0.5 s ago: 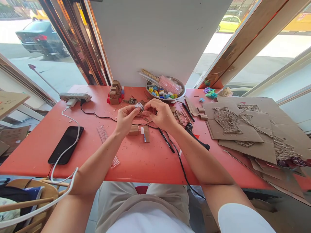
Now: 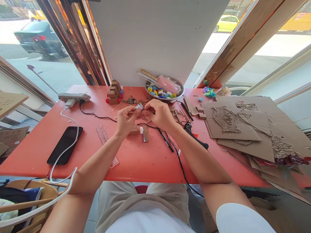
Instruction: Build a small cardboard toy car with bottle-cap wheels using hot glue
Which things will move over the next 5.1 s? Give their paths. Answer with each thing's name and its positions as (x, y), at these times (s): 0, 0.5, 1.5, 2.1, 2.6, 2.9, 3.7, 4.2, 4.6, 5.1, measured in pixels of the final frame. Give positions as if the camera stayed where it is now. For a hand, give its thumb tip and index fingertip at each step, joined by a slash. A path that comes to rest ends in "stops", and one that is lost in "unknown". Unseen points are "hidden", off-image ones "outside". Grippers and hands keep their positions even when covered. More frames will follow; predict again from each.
left hand: (146, 108)/(139, 114) (146, 107)/(138, 114) (146, 110)/(140, 113) (145, 110)/(141, 112) (145, 109)/(138, 112) (146, 111)/(139, 112) (142, 110)/(133, 109) (143, 108)/(141, 109) (144, 110)/(142, 111) (144, 112)/(142, 106)
right hand: (141, 112)/(143, 113) (138, 111)/(144, 112) (139, 114)/(145, 119) (136, 112)/(144, 121) (142, 109)/(144, 109) (144, 111)/(145, 109) (135, 119)/(137, 106) (137, 110)/(141, 107) (136, 108)/(145, 109) (138, 112)/(143, 108)

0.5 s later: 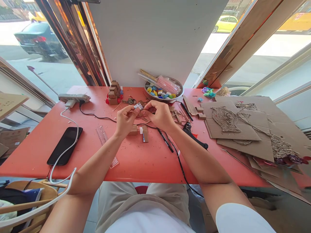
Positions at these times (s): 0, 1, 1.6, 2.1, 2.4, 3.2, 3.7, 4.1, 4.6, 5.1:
left hand: (145, 107)/(137, 115) (145, 111)/(140, 113) (145, 110)/(141, 112) (145, 110)/(138, 112) (145, 111)/(139, 112) (141, 110)/(133, 110) (142, 108)/(141, 109) (144, 111)/(142, 112) (144, 112)/(141, 107) (141, 112)/(143, 109)
right hand: (137, 112)/(143, 113) (138, 115)/(144, 119) (135, 112)/(143, 122) (142, 110)/(143, 109) (143, 111)/(144, 109) (135, 119)/(136, 107) (136, 111)/(141, 107) (135, 108)/(144, 110) (137, 112)/(142, 109) (136, 112)/(143, 112)

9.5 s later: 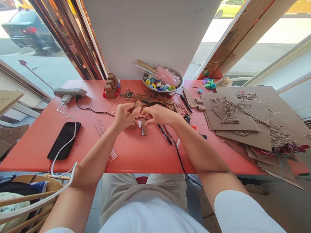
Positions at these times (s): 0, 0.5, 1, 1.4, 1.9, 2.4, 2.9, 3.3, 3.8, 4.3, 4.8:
small cardboard piece with white printed label: (138, 105) (132, 100) (131, 122) stops
brown cardboard strip with grey tape edge: (144, 127) (146, 128) (152, 121) (147, 115) (145, 102) (136, 101) (136, 103) (137, 99) (137, 103) stops
left hand: (140, 108)/(131, 117) (136, 102)/(124, 104) (132, 124)/(130, 121) (131, 115)/(125, 114) (150, 108)/(141, 108) (143, 102)/(137, 106) (143, 103)/(140, 107) (141, 100)/(132, 102) (137, 102)/(134, 101) (137, 103)/(134, 102) (137, 105)/(136, 104)
right hand: (145, 124)/(143, 119) (149, 132)/(145, 120) (154, 120)/(156, 120) (149, 111)/(151, 115) (145, 106)/(146, 106) (135, 100)/(137, 98) (133, 102)/(140, 104) (134, 100)/(138, 99) (139, 105)/(134, 102) (138, 104)/(138, 102) (140, 104)/(142, 104)

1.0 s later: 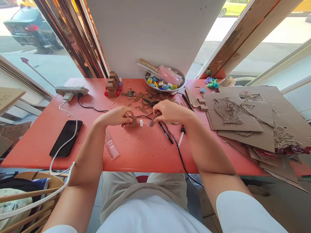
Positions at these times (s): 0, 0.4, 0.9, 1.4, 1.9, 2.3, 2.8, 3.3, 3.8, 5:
brown cardboard strip with grey tape edge: (154, 120) (149, 114) (149, 100) (140, 99) (140, 101) (141, 97) (141, 101) (139, 101) (140, 103) (143, 103)
left hand: (133, 123)/(132, 119) (133, 113)/(127, 113) (152, 107)/(143, 107) (145, 100)/(139, 105) (146, 102)/(142, 106) (143, 99)/(134, 101) (139, 101)/(136, 100) (139, 102)/(136, 101) (139, 103)/(138, 102) (150, 104)/(146, 110)
right hand: (156, 119)/(158, 119) (151, 110)/(153, 114) (147, 104)/(148, 104) (137, 98)/(139, 97) (135, 100)/(142, 102) (137, 99)/(140, 98) (141, 103)/(136, 100) (140, 103)/(140, 100) (142, 103)/(144, 102) (142, 101)/(140, 103)

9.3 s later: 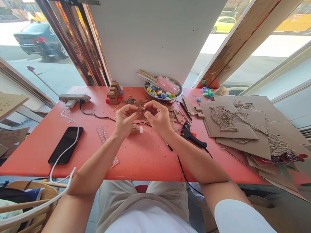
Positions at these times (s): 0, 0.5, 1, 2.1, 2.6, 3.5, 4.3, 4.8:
brown cardboard strip with grey tape edge: (140, 109) (139, 108) (141, 108) (141, 108) (141, 110) (141, 108) (141, 113) (143, 115)
left hand: (142, 112)/(137, 111) (141, 109)/(135, 107) (144, 109)/(137, 109) (141, 112)/(139, 110) (143, 113)/(136, 110) (146, 113)/(142, 109) (145, 113)/(139, 117) (142, 111)/(136, 121)
right hand: (143, 113)/(143, 111) (137, 117)/(134, 106) (133, 116)/(140, 107) (142, 111)/(144, 109) (141, 114)/(141, 111) (136, 110)/(144, 109) (137, 114)/(147, 123) (133, 118)/(141, 127)

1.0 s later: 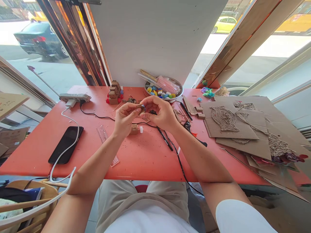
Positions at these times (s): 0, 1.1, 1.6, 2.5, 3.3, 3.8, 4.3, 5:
brown cardboard strip with grey tape edge: (141, 108) (141, 108) (142, 110) (142, 108) (142, 113) stops
left hand: (144, 108)/(137, 108) (141, 112)/(139, 109) (144, 113)/(137, 110) (146, 113)/(142, 108) (145, 112)/(139, 117) (143, 110)/(137, 121) (143, 112)/(133, 123) (141, 109)/(129, 121)
right hand: (133, 116)/(140, 107) (143, 111)/(144, 109) (142, 113)/(141, 110) (137, 109)/(144, 109) (137, 114)/(148, 123) (133, 118)/(142, 127) (133, 120)/(139, 130) (135, 119)/(142, 127)

